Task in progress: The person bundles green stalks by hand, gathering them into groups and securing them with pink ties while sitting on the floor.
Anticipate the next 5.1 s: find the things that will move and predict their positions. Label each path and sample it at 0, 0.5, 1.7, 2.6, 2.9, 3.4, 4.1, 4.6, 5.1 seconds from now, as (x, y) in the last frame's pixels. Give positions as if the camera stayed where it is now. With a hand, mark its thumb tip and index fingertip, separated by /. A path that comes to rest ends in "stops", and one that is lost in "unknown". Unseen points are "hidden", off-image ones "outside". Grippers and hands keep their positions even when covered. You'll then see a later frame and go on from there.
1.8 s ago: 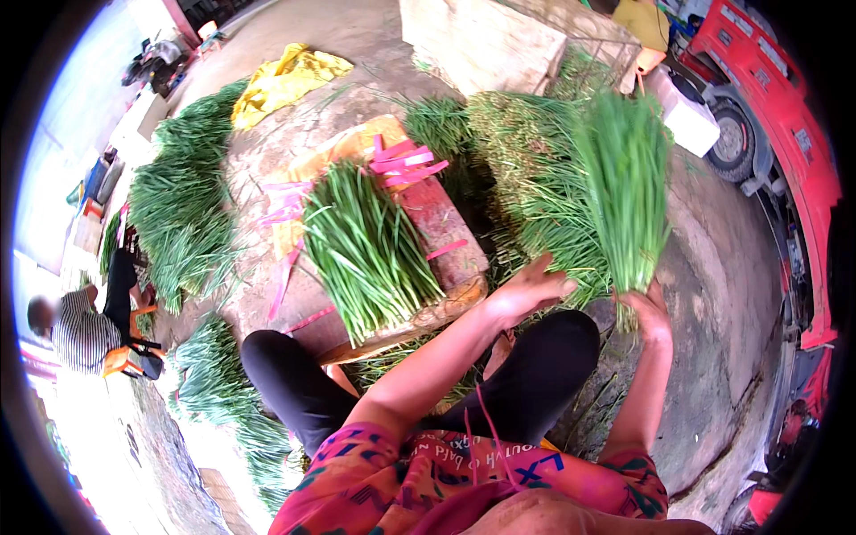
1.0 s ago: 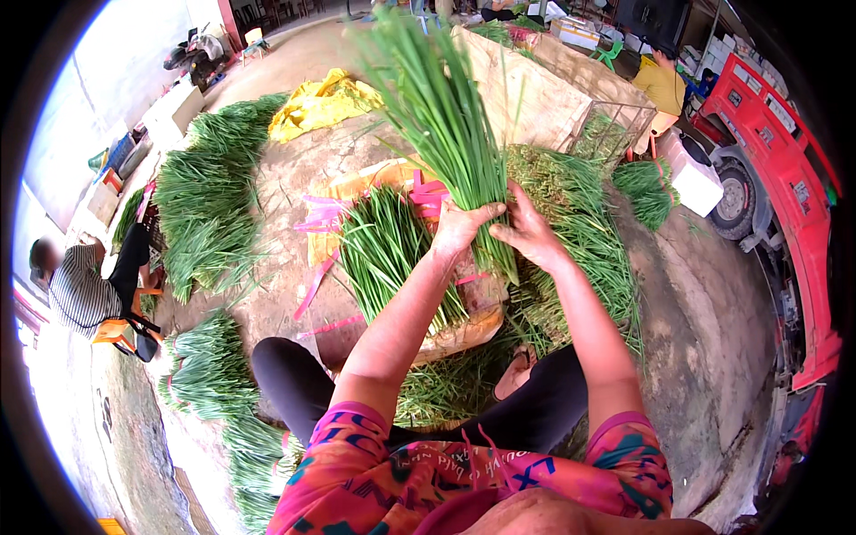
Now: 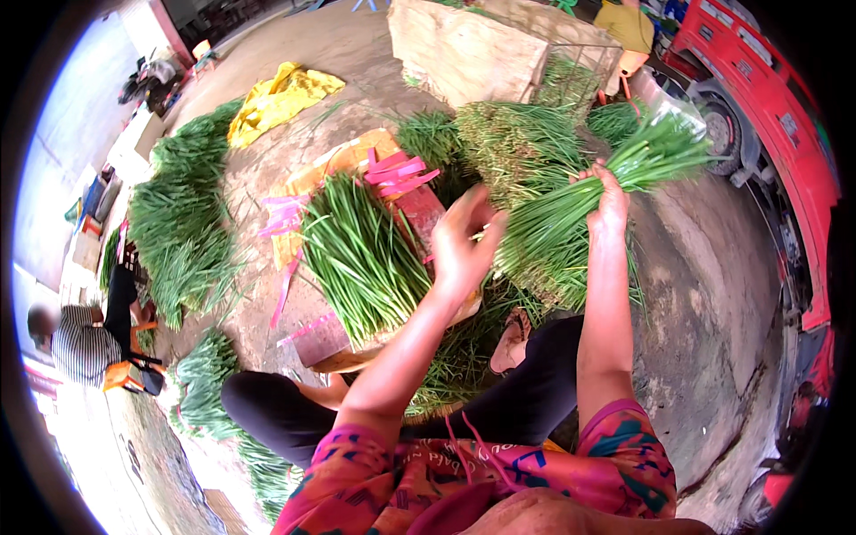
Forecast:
bunch of green stalks: (595, 190) (573, 188) (591, 222) (580, 223) (569, 219) (568, 223) (571, 218) (561, 209) (582, 213)
left hand: (506, 226)/(488, 198) (495, 240)/(497, 244) (473, 327)/(475, 325) (466, 347)/(468, 340) (495, 303)/(511, 285) (506, 308)/(511, 293) (447, 336)/(448, 334) (498, 303)/(496, 293) (431, 392)/(428, 394)
right hand: (594, 164)/(595, 160) (584, 160)/(583, 155) (620, 173)/(603, 171) (603, 172)/(586, 171) (581, 170)/(562, 170) (581, 172)/(562, 171) (585, 170)/(569, 169) (567, 170)/(555, 170) (608, 169)/(597, 170)

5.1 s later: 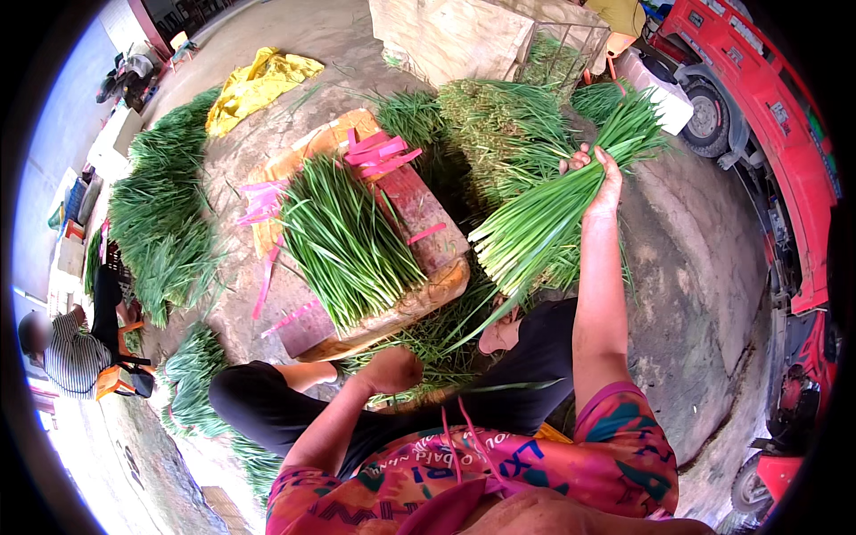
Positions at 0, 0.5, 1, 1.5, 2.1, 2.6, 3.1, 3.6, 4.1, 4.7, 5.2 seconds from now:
bunch of green stalks: (572, 191) (592, 185) (490, 226) (552, 208) (545, 216) (552, 221) (558, 235) (614, 223) (602, 228) (545, 210) (545, 196)
single green stalk: (475, 332) (350, 206) (441, 131) (444, 292) hidden hidden hidden hidden hidden hidden hidden
left hand: (422, 378)/(419, 380) (335, 258)/(343, 259) (408, 243)/(418, 234) (401, 378)/(407, 377) (492, 317)/(501, 286) (463, 267)/(466, 260) (457, 268)/(466, 261) (398, 327)/(406, 324) (472, 342)/(471, 297) (480, 273)/(481, 259) (455, 288)/(460, 275)
right hand: (598, 147)/(587, 148) (618, 151)/(612, 153) (501, 184)/(485, 189) (573, 162)/(559, 160) (560, 170)/(542, 174) (569, 181)/(553, 185) (592, 182)/(575, 186) (658, 180)/(649, 174) (647, 178)/(638, 175) (574, 154)/(562, 159) (584, 157)/(575, 162)

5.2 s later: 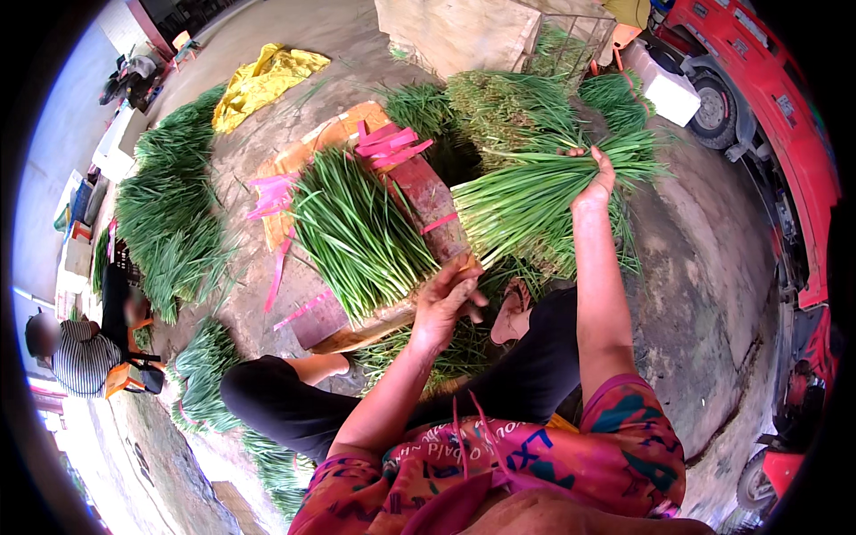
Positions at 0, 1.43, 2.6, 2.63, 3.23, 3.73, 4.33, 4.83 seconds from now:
bunch of green stalks: (555, 185) (565, 175) (552, 181) (552, 181) (579, 202) (565, 209) stops
left hand: (468, 277)/(473, 264) (485, 246)/(491, 253) (490, 255)/(491, 258) (491, 258)/(492, 260) (427, 389)/(416, 374) (484, 317)/(483, 278) (500, 285)/(490, 268) (500, 270)/(499, 258)
right hand: (593, 146)/(584, 151) (588, 141)/(580, 144) (585, 145)/(574, 145) (585, 145)/(574, 146) (614, 153)/(604, 150) (597, 153)/(583, 153) (598, 149)/(588, 147) (601, 149)/(589, 147)

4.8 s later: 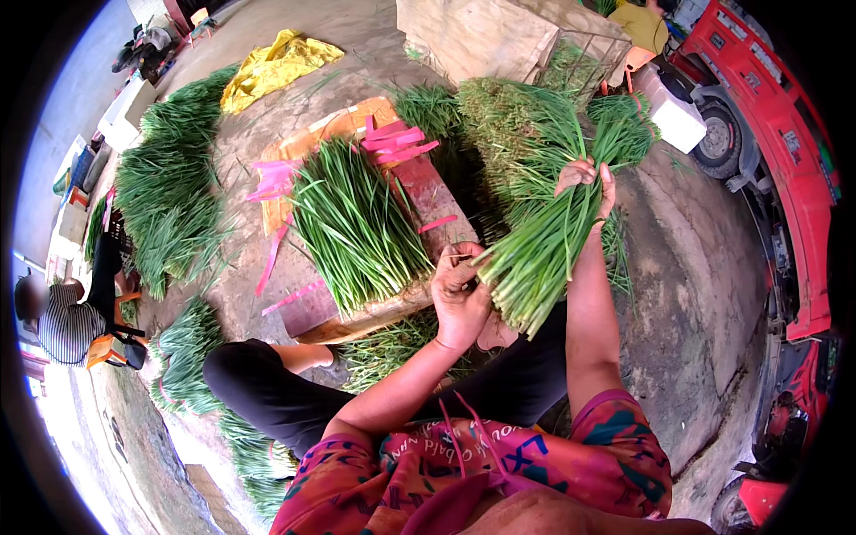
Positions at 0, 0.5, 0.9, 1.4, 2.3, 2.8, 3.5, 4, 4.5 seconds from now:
bunch of green stalks: (570, 217) (571, 218) (578, 218) (578, 218) (582, 218) (576, 217) (556, 202) (556, 202) (579, 210)
left hand: (498, 273)/(498, 261) (457, 298)/(455, 285) (458, 302)/(465, 291) (478, 293)/(482, 290) (480, 314)/(483, 293) (429, 368)/(418, 356) (485, 295)/(487, 299) (481, 288)/(479, 300) (413, 323)/(413, 328)
right hand: (607, 166)/(596, 163) (610, 167)/(599, 163) (616, 165)/(605, 164) (612, 167)/(602, 162) (621, 167)/(613, 163) (617, 168)/(605, 163) (580, 164)/(564, 163) (582, 165)/(566, 164) (619, 168)/(609, 162)

